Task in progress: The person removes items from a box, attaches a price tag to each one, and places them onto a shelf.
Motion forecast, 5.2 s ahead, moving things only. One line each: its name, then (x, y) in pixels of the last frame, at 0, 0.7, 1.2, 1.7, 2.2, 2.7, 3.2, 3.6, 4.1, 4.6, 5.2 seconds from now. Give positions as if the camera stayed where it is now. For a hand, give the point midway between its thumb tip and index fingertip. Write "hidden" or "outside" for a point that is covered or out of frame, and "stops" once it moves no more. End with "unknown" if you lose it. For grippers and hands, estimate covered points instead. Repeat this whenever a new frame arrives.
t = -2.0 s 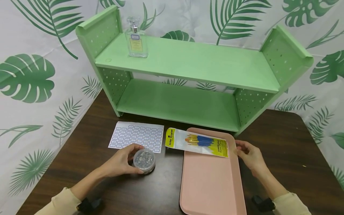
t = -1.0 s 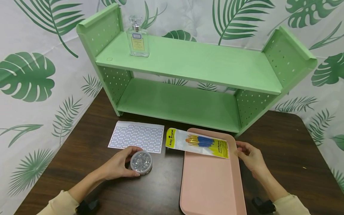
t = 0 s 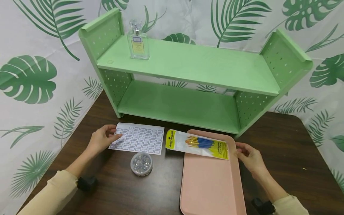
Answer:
white sheet of price labels: (137, 139) (137, 138) (137, 139) (137, 138) (137, 139) (136, 139) (136, 138) (137, 137) (137, 133) (138, 132) (146, 135)
left hand: (120, 131) (121, 130) (121, 130) (121, 131) (121, 130) (121, 130) (121, 130) (116, 126) (115, 123) (116, 120) (126, 119)
right hand: (237, 148) (237, 148) (239, 146) (190, 129) (167, 132) (163, 133) (163, 134) (165, 132) (167, 128) (169, 124) (145, 119)

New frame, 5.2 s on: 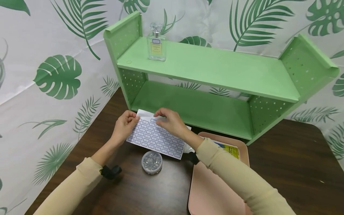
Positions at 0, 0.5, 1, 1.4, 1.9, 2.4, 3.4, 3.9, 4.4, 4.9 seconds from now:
white sheet of price labels: (159, 134) (160, 136) (161, 135) (161, 135) (162, 136) (162, 136) (162, 137) (160, 136) (144, 133) (144, 134)
small price label sticker: hidden hidden hidden hidden hidden hidden (159, 120) (157, 118) (171, 121) (178, 133)
left hand: (140, 117) (143, 117) (144, 117) (145, 117) (145, 118) (145, 118) (146, 118) (142, 117) (126, 120) (126, 122)
right hand: (158, 119) (156, 119) (157, 119) (157, 120) (157, 120) (158, 119) (159, 121) (159, 117) (173, 119) (180, 132)

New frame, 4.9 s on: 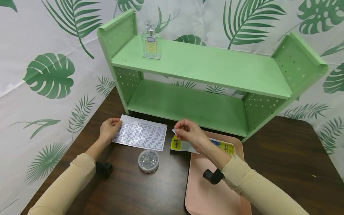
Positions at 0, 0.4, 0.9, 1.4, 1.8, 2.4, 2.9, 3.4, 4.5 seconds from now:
small price label sticker: (174, 131) (176, 138) (176, 144) (174, 149) (172, 151) (152, 165) (147, 173) stops
left hand: (122, 121) (125, 120) (172, 141) (173, 149) (169, 151) (149, 164) (145, 173) stops
right hand: (176, 129) (179, 136) (179, 142) (178, 147) (176, 151) (158, 167) (154, 173) stops

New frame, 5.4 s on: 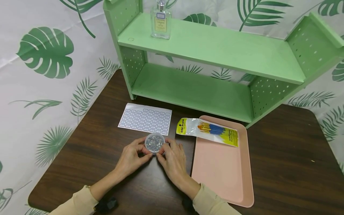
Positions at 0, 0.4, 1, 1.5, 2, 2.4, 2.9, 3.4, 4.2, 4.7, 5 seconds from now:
clear round jar of metal pins: (155, 144) (155, 144) (154, 145) (155, 146) (154, 148) (155, 151) (157, 154) (170, 143) (203, 120) (235, 83) (245, 58)
small price label sticker: (154, 153) (154, 154) (154, 154) hidden hidden hidden hidden hidden (200, 127) (233, 90) (243, 63)
left hand: (152, 156) (151, 156) (149, 154) (137, 125) (125, 74) (130, 74) stops
right hand: (161, 154) (161, 147) (160, 145) (159, 145) (158, 148) (159, 152) (161, 153) (173, 144) (209, 119) (242, 81) (254, 56)

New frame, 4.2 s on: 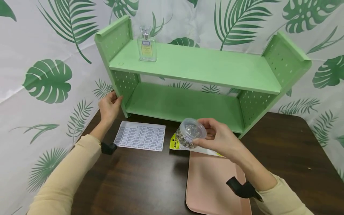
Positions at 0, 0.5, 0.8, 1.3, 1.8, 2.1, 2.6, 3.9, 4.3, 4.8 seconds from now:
clear round jar of metal pins: (190, 133) (215, 97) (222, 75) (223, 62) stops
small price label sticker: (189, 140) (214, 103) (220, 79) (221, 63) stops
right hand: (197, 132) (222, 95) (230, 72) (231, 58) (229, 55) (230, 55) (229, 55) (244, 54) (246, 89) (246, 125)

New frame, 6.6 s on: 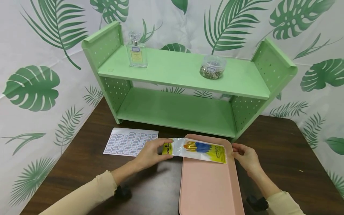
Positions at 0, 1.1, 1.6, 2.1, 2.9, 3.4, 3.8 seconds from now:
yellow pack of paintbrushes: (195, 149) (192, 152) (171, 155) (161, 160) (144, 167) (143, 170) (142, 170)
left hand: (174, 149) (173, 150) (150, 156) (135, 164) (124, 172) (122, 174) (124, 162)

